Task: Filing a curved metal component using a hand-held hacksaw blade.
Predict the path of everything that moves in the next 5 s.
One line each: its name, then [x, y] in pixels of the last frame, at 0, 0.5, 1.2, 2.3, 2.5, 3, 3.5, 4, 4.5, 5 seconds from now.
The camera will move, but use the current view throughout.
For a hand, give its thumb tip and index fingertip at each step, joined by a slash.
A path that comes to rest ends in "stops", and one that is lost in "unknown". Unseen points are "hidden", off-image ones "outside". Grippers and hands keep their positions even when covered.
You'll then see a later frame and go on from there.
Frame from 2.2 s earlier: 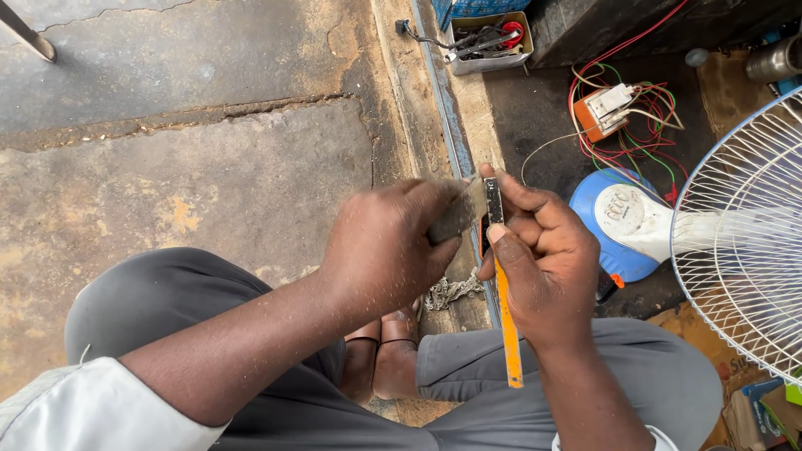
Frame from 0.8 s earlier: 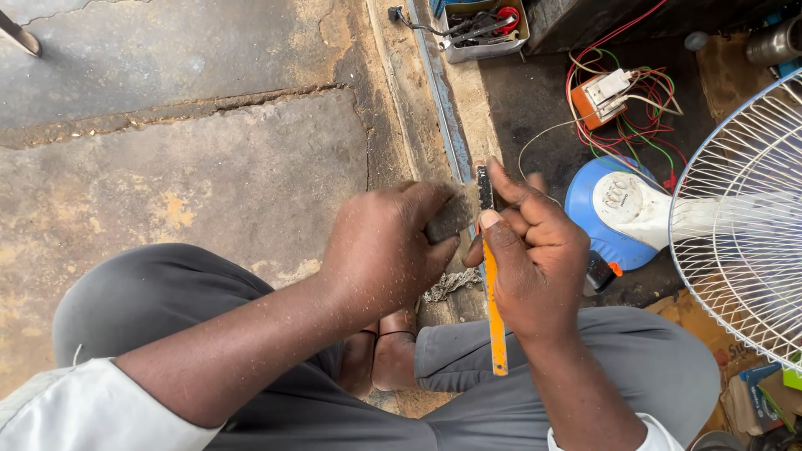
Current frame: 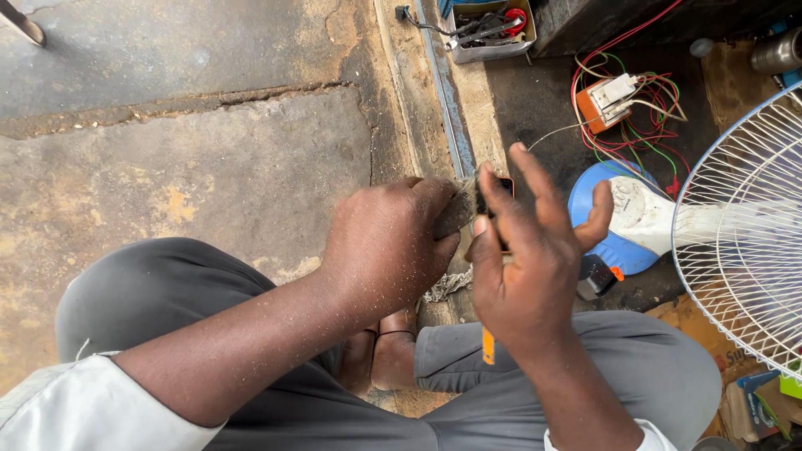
orange hacksaw blade: [485, 269] [482, 270] [481, 270] [490, 270] [492, 265] [501, 266] [506, 270] [495, 270] stops
left hand: [450, 238]/[438, 208] [448, 233]/[437, 207] [441, 232]/[434, 209] [450, 233]/[437, 208] [446, 231]/[440, 205] [445, 228]/[444, 193] [448, 226]/[445, 190] [454, 231]/[452, 200] [456, 233]/[455, 195] [453, 232]/[451, 203]
right hand: [477, 227]/[481, 172] [473, 224]/[475, 171] [473, 218]/[476, 167] [485, 215]/[480, 177] [486, 215]/[484, 168] [492, 213]/[497, 165] [498, 216]/[502, 162] stops

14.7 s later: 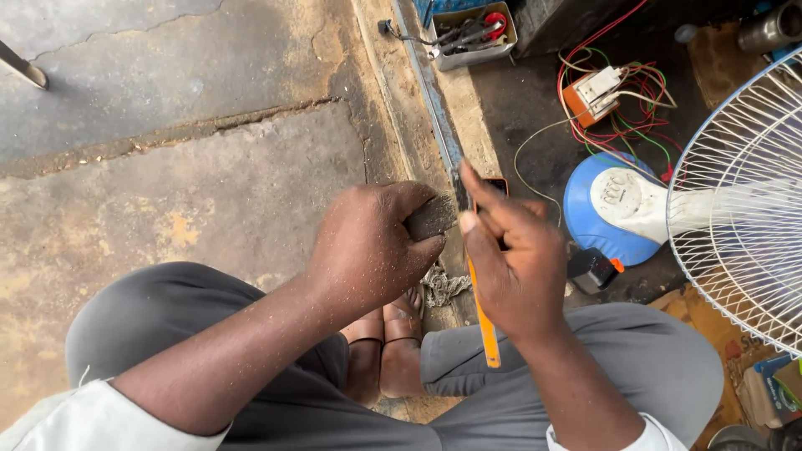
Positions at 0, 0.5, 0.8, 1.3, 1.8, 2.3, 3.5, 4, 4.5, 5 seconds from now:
orange hacksaw blade: [472, 269] [472, 274] [471, 272] [484, 249] [439, 257] [489, 254] [467, 255] [466, 259] stops
curved metal brake shoe: [430, 217] [429, 216] [429, 215] [427, 213] [409, 209] [462, 198] [438, 222] [437, 227] stops
left hand: [434, 245]/[425, 217] [431, 240]/[427, 212] [435, 242]/[426, 211] [426, 237]/[423, 209] [412, 243]/[405, 204] [258, 192]/[249, 164] [284, 202]/[264, 203] [286, 195]/[277, 177] [289, 183]/[285, 172] [284, 187]/[280, 180]
right hand: [464, 224]/[466, 169] [465, 228]/[469, 174] [464, 228]/[468, 172] [482, 210]/[504, 148] [426, 235]/[442, 232] [482, 223]/[497, 194] [457, 242]/[475, 236] [457, 247]/[474, 238] [456, 250]/[462, 221] [454, 252]/[468, 241]

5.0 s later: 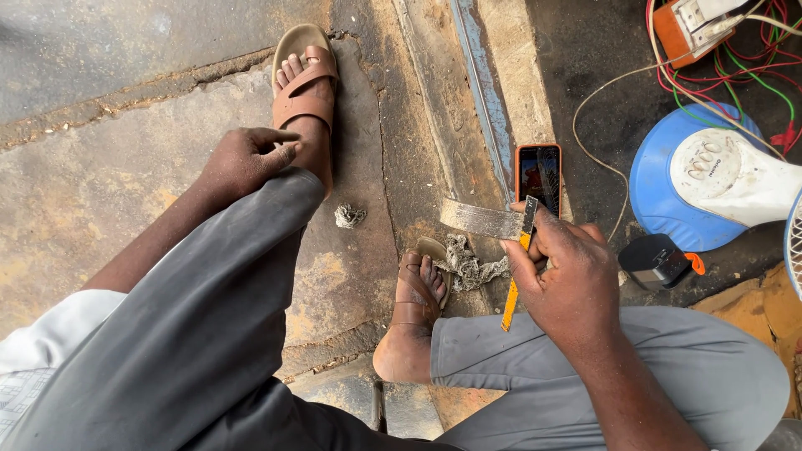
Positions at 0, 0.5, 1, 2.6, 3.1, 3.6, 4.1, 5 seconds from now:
orange hacksaw blade: [519, 263] [515, 263] [474, 279] [480, 304] [680, 421] hidden hidden hidden
curved metal brake shoe: [482, 219] [479, 219] [437, 240] [431, 240] [381, 211] [319, 184] [190, 220] [282, 217]
round ribbed metal wheel hub: outside outside outside outside outside outside [578, 355] [427, 357]
left hand: [296, 151]/[292, 139] [294, 152]/[296, 145] [294, 147]/[287, 116] unknown
right hand: [505, 247]/[524, 235] [503, 246]/[521, 235] [457, 261]/[470, 227] [463, 279]/[501, 239] [692, 405]/[682, 390] outside [593, 411]/[591, 410] [670, 360]/[672, 337]

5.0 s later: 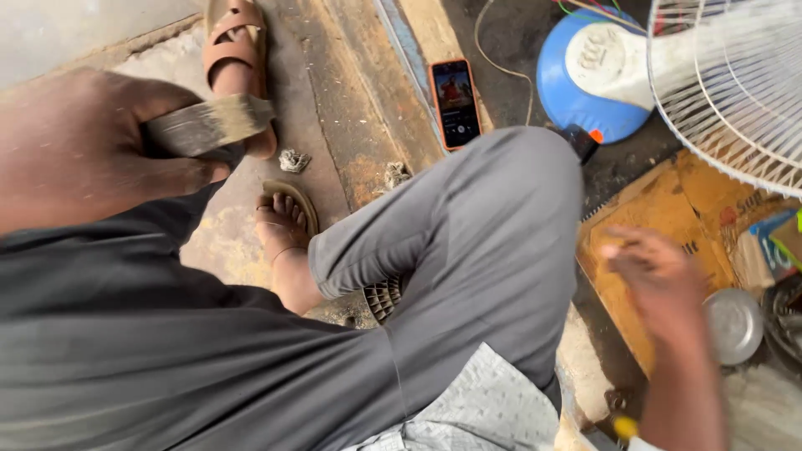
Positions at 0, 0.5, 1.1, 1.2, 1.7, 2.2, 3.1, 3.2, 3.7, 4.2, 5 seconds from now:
orange hacksaw blade: hidden outside [417, 64] [423, 83] [407, 85] [413, 78] [429, 91] [428, 81] [421, 89] [419, 81] [413, 82]
curved metal brake shoe: [207, 125] [281, 23] [332, 21] [333, 22] [352, 24] [357, 18] [369, 16] [375, 11] [372, 17] [373, 16] [359, 17]
left hand: [221, 176]/[204, 150] [294, 85]/[289, 37] [326, 60]/outside [327, 60]/outside [350, 53]/outside [351, 53]/outside [374, 45]/outside [373, 41]/outside [375, 44]/[363, 19] [367, 44]/[366, 2] [357, 47]/outside
right hand: [606, 255]/[606, 237] outside [393, 1]/outside [394, 13]/outside [387, 16]/outside [393, 3]/outside [405, 5]/outside [410, 6]/outside [406, 5]/outside outside [393, 6]/outside

